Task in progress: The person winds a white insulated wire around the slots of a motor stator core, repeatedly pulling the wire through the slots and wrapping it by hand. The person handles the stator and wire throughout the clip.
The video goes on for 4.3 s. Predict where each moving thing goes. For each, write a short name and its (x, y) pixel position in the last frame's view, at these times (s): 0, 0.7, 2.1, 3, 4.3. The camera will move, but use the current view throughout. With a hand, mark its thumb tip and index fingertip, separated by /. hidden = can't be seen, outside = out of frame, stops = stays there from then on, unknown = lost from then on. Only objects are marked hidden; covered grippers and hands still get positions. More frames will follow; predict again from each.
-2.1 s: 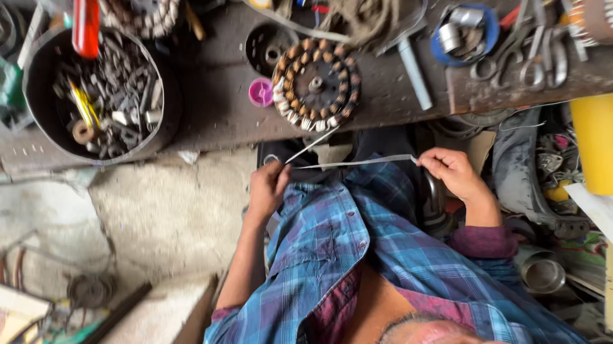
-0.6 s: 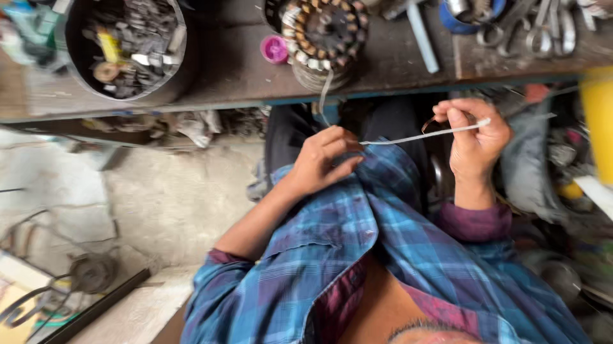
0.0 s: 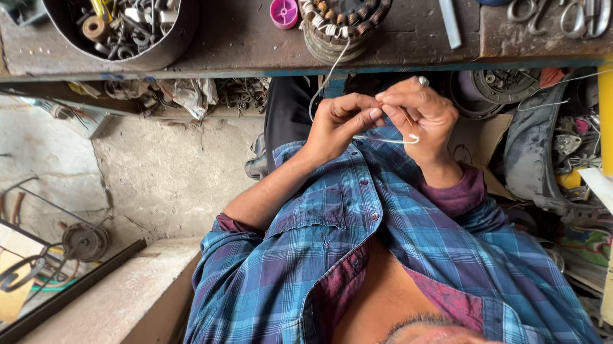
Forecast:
white insulated wire: (362, 138) (334, 103) (317, 96) (317, 83) (357, 40)
left hand: (374, 112)/(382, 109) (298, 13)/(281, 16) (294, 8)/(282, 26) (294, 12)/(283, 30) (342, 50)/(341, 48)
right hand: (384, 102)/(389, 96) (379, 7)/(385, 0) (373, 5)/(380, 1) (360, 2)/(356, 11) (352, 15)/(352, 3)

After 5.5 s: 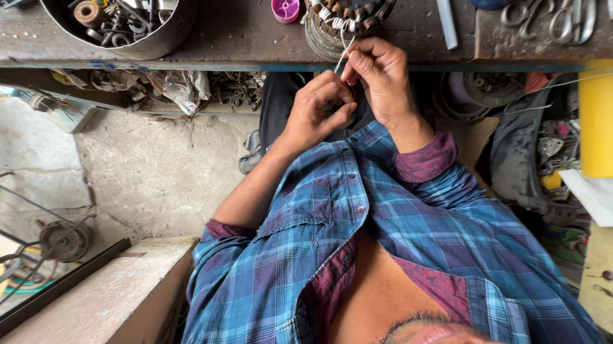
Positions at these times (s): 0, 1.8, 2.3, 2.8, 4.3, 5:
white insulated wire: (342, 57) (374, 78) (390, 98) (405, 110) (376, 68) (373, 72)
right hand: (355, 55)/(349, 56) (398, 120)/(396, 114) (437, 150)/(436, 147) (479, 173)/(479, 175) (378, 99)/(363, 92) (378, 113)/(375, 98)

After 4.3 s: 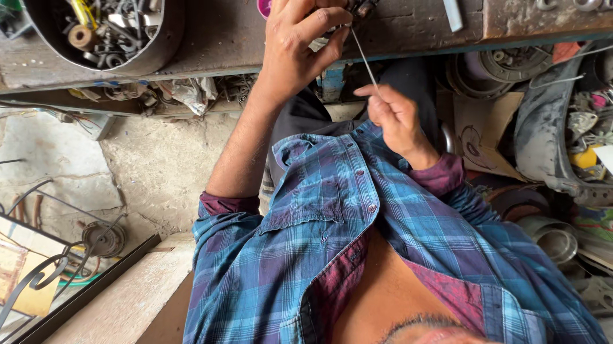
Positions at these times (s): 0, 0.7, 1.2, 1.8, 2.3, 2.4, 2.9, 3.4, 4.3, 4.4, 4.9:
white insulated wire: (367, 65) (367, 67) (366, 69) (369, 67) (368, 67) (367, 66) (366, 70) (382, 102) (383, 113) (359, 97) (362, 139)
left hand: (343, 32)/(341, 18) (344, 29)/(346, 17) (341, 29)/(357, 7) (349, 30)/(350, 17) (347, 27)/(352, 9) (347, 28)/(352, 13) (345, 29)/(355, 13) (375, 109)/(392, 85) (364, 118)/(363, 115) (324, 97)/(316, 104) (347, 108)/(351, 112)
right hand: (372, 98)/(357, 92) (375, 111)/(372, 95) (374, 116)/(370, 103) (382, 106)/(374, 101) (378, 107)/(371, 103) (379, 107)/(372, 103) (377, 114)/(369, 108) (395, 140)/(390, 138) (426, 100)/(423, 88) (440, 100)/(437, 92) (397, 116)/(391, 106)

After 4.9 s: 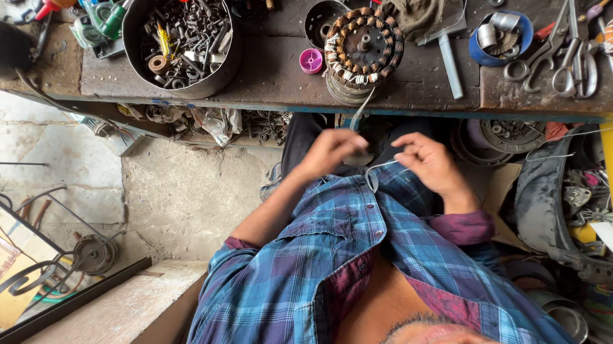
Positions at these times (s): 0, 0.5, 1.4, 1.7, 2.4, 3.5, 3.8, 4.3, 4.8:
white insulated wire: (369, 174) (367, 127) (357, 123) (345, 120) (329, 115) (362, 132) (357, 129) (363, 119) (342, 108)
left hand: (360, 144)/(362, 149) (383, 168)/(381, 150) (374, 164)/(370, 158) (361, 160)/(357, 157) (354, 149)/(346, 144) (379, 162)/(368, 171) (372, 184)/(370, 181) (372, 175)/(351, 176) (347, 157)/(341, 138)
right hand: (400, 159)/(397, 150) (385, 158)/(380, 152) (380, 166)/(377, 158) (373, 174)/(372, 166) (380, 157)/(380, 153) (387, 154)/(388, 153) (441, 101)/(444, 105) (402, 54)/(409, 52) (382, 113)/(385, 111)

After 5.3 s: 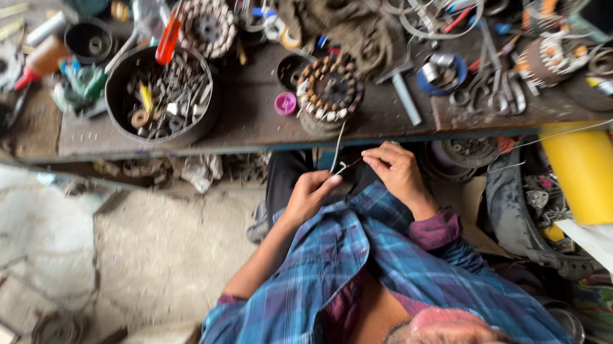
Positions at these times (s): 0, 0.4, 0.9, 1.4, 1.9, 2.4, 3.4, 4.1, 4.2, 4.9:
white insulated wire: (335, 158) (319, 155) (357, 154) (343, 141) (347, 148) (342, 154) (341, 155) (361, 148) (356, 151) (347, 141)
left hand: (340, 179)/(336, 189) (293, 144)/(280, 135) (329, 116)/(311, 88) (325, 121)/(309, 83) (323, 121)/(302, 82) (324, 116)/(297, 78) (324, 116)/(295, 78) (323, 113)/(296, 74) (323, 112)/(296, 74) (323, 118)/(294, 81)
right hand: (366, 159)/(366, 153) (389, 139)/(391, 134) (376, 95)/(375, 90) (376, 92)/(375, 86) (380, 96)/(377, 88) (374, 96)/(374, 89) (380, 91)/(381, 87) (370, 102)/(373, 97) (360, 108)/(362, 101) (362, 87)/(367, 82)

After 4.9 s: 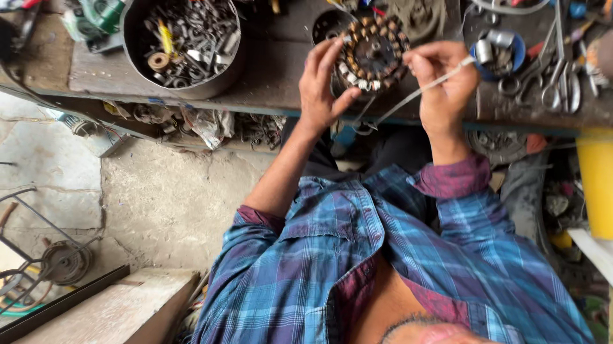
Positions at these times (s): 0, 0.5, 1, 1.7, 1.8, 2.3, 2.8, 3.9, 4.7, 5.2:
white insulated wire: (383, 118) (366, 147) (372, 157) (363, 138) (364, 146) (370, 143) (378, 123) (368, 123) (370, 123) (371, 118)
left hand: (361, 87)/(337, 38) (368, 113)/(364, 102) (372, 122)/(368, 120) (375, 123)/(371, 129) (373, 124)/(371, 130) (348, 97)/(341, 101) (328, 68)/(320, 73) (329, 70)/(319, 78) (376, 68)/(364, 59) (365, 62)/(362, 60)
right hand: (414, 57)/(421, 52) (383, 106)/(390, 101) (384, 113)/(392, 107) (386, 116)/(392, 112) (388, 116)/(393, 112) (412, 89)/(416, 88) (402, 63)/(408, 64) (385, 70)/(386, 68) (377, 96)/(382, 92) (384, 126)/(392, 125)

